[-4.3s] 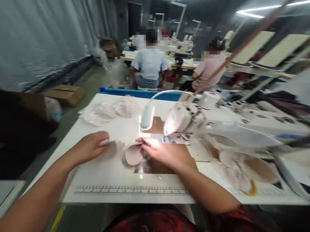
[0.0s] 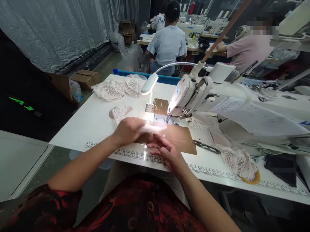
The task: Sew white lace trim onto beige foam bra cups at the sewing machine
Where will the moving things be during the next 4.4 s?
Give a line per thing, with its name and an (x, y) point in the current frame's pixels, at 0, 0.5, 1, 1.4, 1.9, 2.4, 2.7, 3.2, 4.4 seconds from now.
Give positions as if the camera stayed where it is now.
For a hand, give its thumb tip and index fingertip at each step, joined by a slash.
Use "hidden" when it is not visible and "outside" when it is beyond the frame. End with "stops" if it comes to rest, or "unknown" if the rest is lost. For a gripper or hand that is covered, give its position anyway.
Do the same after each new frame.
beige foam bra cup with white lace: (151, 128) (157, 141) (164, 156) (158, 164) (154, 163) (157, 146) (158, 141) (155, 145) (149, 154)
left hand: (144, 129)/(144, 129) (130, 129)/(129, 121) (138, 164)/(144, 142) (129, 152)/(132, 154) (154, 159)/(161, 138) (154, 140)/(153, 144) (155, 140)/(161, 140) (136, 153)/(140, 150) (152, 144)/(151, 147)

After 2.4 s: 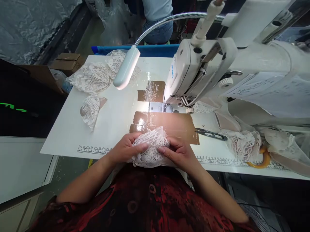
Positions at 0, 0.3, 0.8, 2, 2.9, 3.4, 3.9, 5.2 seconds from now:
beige foam bra cup with white lace: (151, 148) (150, 144) (140, 158) (135, 161) (140, 154) (140, 102) (151, 113) (154, 104)
left hand: (146, 143)/(147, 144) (147, 144)/(156, 138) (123, 166)/(128, 161) (145, 146)/(145, 149) (155, 141)/(149, 144) (148, 108)/(145, 114) (163, 129)/(155, 134) (160, 113)/(165, 109)
right hand: (161, 148)/(162, 150) (156, 143)/(165, 153) (155, 148)/(158, 145) (147, 143)/(146, 142) (153, 141)/(157, 144) (182, 124)/(179, 127) (167, 126)/(163, 125) (172, 119)/(164, 114)

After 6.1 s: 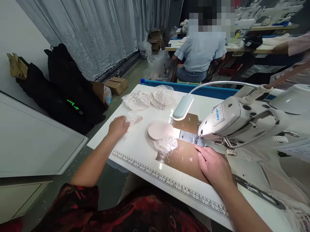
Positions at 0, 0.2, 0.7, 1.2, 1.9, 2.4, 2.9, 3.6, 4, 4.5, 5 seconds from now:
beige foam bra cup with white lace: (162, 136) (162, 136) (162, 136) (133, 132) (115, 131) stops
beige foam bra cup with white lace: (130, 121) (121, 127) (180, 163) (180, 175) (178, 196) (186, 169) (190, 188) (180, 173) (181, 178) (182, 178) (183, 178)
left hand: (131, 122)/(127, 123) (120, 127)/(121, 130) (159, 142)/(162, 146) (148, 155)/(147, 141) (169, 202)/(159, 188) (173, 171)/(175, 175) (173, 185)/(178, 166) (163, 150)/(167, 156) (183, 182)/(180, 172) (188, 172)/(183, 174) (190, 173)/(186, 177)
right hand: (201, 152)/(195, 147) (196, 159)/(191, 150) (199, 172)/(191, 171) unknown

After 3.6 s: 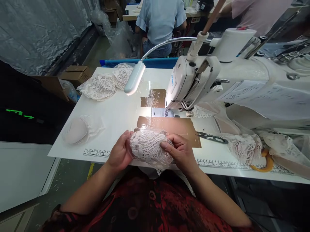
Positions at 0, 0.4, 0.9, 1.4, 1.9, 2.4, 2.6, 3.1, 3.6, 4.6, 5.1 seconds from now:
beige foam bra cup with white lace: (150, 148) (150, 152) (152, 151) (153, 151) (157, 152) (127, 120) (143, 109) (156, 118) (153, 113) (153, 124) (158, 140)
left hand: (130, 132)/(137, 136) (152, 156)/(150, 147) (155, 145)/(153, 148) (157, 145)/(156, 149) (160, 144)/(160, 149) (122, 106)/(120, 108) (147, 111)/(143, 118) (170, 129)/(168, 131) (164, 120)/(167, 117) (153, 133)/(163, 134) (164, 130)/(169, 126)
right hand: (160, 143)/(164, 146) (156, 146)/(157, 148) (158, 142)/(161, 147) (161, 141)/(164, 146) (164, 140)/(164, 145) (186, 132)/(182, 130) (185, 128)/(181, 127) (174, 129)/(167, 129) (173, 124)/(166, 119) (175, 125)/(167, 122) (174, 127)/(167, 123)

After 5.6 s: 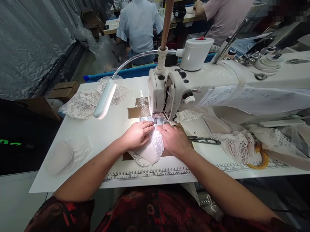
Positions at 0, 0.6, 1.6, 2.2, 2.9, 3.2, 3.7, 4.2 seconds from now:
beige foam bra cup with white lace: (148, 148) (143, 138) (142, 138) stops
left hand: (150, 136)/(156, 128) (151, 142)/(152, 138) (148, 145)/(157, 143) (148, 144)/(157, 142) (148, 142)/(156, 137) (148, 141)/(157, 133) (147, 139)/(152, 135) (147, 137)/(155, 130)
right hand: (164, 132)/(159, 130) (168, 135)/(160, 133) (168, 147)/(159, 145) (168, 147)/(159, 145) (167, 145)/(159, 144) (167, 145)/(159, 144) (167, 145)/(159, 144) (165, 143)/(159, 143)

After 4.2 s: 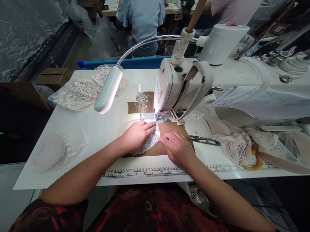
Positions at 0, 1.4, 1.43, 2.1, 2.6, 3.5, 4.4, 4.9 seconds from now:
beige foam bra cup with white lace: (140, 135) (140, 119) (140, 119) (140, 116) (139, 116) (143, 134) stops
left hand: (147, 135)/(156, 127) (149, 128)/(156, 125) (149, 127)/(156, 125) (146, 122)/(155, 119) (147, 123)/(155, 118) (154, 131)/(157, 126) stops
right hand: (166, 142)/(159, 141) (165, 131)/(157, 126) (165, 131)/(157, 126) (165, 129)/(155, 124) (166, 129)/(156, 124) (164, 131)/(157, 127) (160, 137)/(155, 136) (163, 132)/(157, 130)

